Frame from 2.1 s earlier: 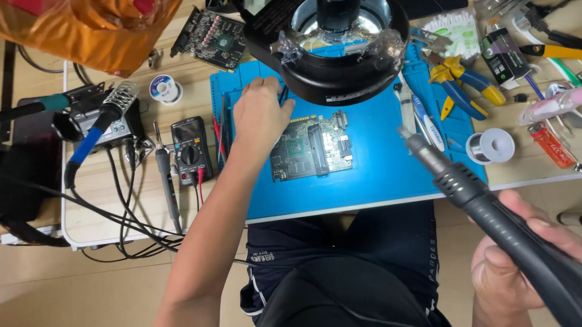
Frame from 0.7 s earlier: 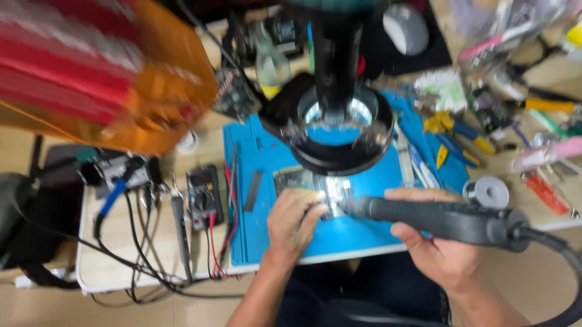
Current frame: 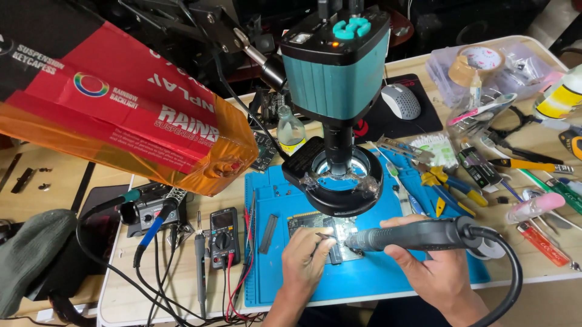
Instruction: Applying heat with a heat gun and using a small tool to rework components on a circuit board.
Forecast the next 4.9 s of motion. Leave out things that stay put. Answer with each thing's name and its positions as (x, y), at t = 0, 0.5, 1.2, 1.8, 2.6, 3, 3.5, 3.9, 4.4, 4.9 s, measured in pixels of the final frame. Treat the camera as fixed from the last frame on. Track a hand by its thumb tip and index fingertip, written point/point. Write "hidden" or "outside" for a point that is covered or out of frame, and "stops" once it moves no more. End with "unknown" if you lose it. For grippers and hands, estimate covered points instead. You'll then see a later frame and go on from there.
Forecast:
black hot air gun: (414, 236) (418, 238) (423, 239) (427, 242) (426, 244) (428, 245) (429, 246) (428, 246) (427, 248) (419, 246)

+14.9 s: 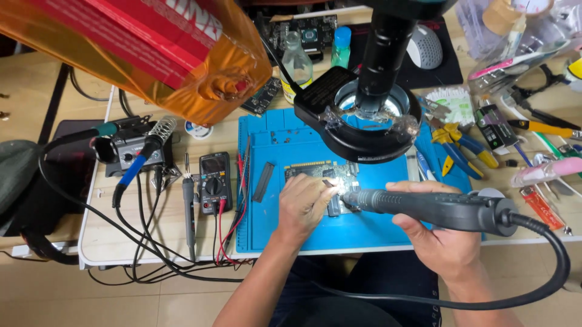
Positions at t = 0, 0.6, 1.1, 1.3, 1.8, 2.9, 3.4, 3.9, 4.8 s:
right hand: (399, 218)/(395, 193) (402, 218)/(401, 194) (403, 217)/(401, 195) (404, 217)/(401, 193) (406, 212)/(405, 188) (398, 212)/(399, 188) (399, 214)/(402, 190) (400, 215)/(404, 191) (401, 213)/(408, 188)

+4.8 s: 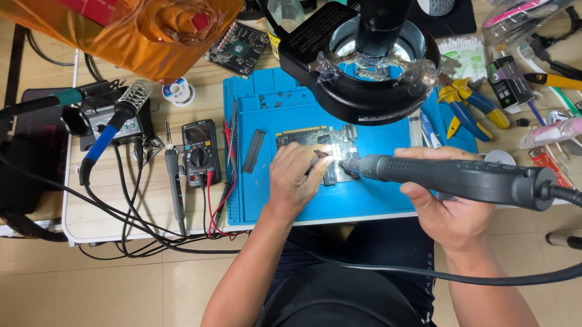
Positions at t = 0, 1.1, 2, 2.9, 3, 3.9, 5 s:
black hot air gun: (446, 177) (438, 178) (438, 175) (448, 172) (446, 170) (435, 170) (447, 168)
right hand: (405, 186)/(412, 157) (404, 187)/(403, 161) (405, 189)/(400, 166) (411, 183)/(408, 156) (408, 180)/(407, 156) (393, 179)/(399, 152) (405, 177)/(406, 150)

